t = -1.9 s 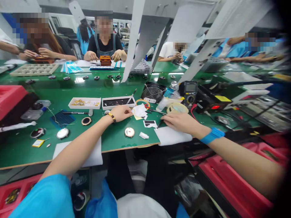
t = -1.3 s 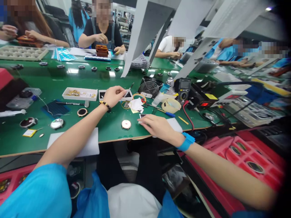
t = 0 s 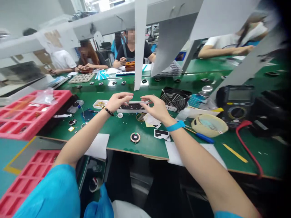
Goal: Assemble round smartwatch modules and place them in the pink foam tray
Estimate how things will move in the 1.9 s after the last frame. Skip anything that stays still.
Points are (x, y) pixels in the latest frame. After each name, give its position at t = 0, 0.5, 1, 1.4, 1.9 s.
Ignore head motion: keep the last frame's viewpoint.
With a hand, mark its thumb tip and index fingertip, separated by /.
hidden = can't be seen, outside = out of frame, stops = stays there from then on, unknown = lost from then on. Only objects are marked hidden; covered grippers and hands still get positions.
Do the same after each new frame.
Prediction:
small white strip: hidden (43, 195) (26, 200) (29, 189) hidden
left hand: (134, 97)/(133, 96) (50, 189)/(52, 180) (40, 190)/(41, 177) (115, 155)/(120, 147) (130, 140)/(133, 136)
right hand: (142, 104)/(141, 98) (141, 106)/(140, 102) (143, 108)/(143, 104) (144, 107)/(142, 103) (143, 107)/(140, 104)

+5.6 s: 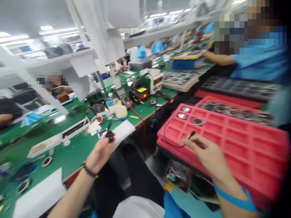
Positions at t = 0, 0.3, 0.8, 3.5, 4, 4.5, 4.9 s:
round smartwatch module: hidden (130, 143) (136, 145) hidden hidden (122, 131) (120, 131)
black charging cable: (169, 142) (152, 151) hidden hidden hidden (117, 130) (121, 131)
right hand: (180, 139)/(183, 142) (139, 149)/(143, 152) (144, 143)/(148, 148) unknown

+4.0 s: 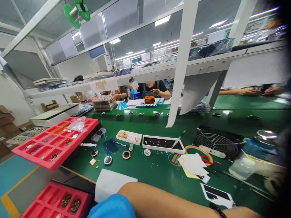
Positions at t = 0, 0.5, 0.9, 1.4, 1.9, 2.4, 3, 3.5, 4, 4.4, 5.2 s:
round smartwatch module: hidden outside outside outside outside (235, 196) (161, 144) (164, 149) (164, 150) stops

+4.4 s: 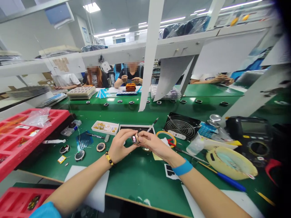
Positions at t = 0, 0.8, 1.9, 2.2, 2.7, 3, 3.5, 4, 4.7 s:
right hand: (138, 138)/(137, 140) (136, 137)/(138, 143) (139, 133)/(135, 136) (139, 132)/(133, 133) (135, 141)/(132, 133) (134, 141)/(132, 134) (136, 134)/(132, 135) stops

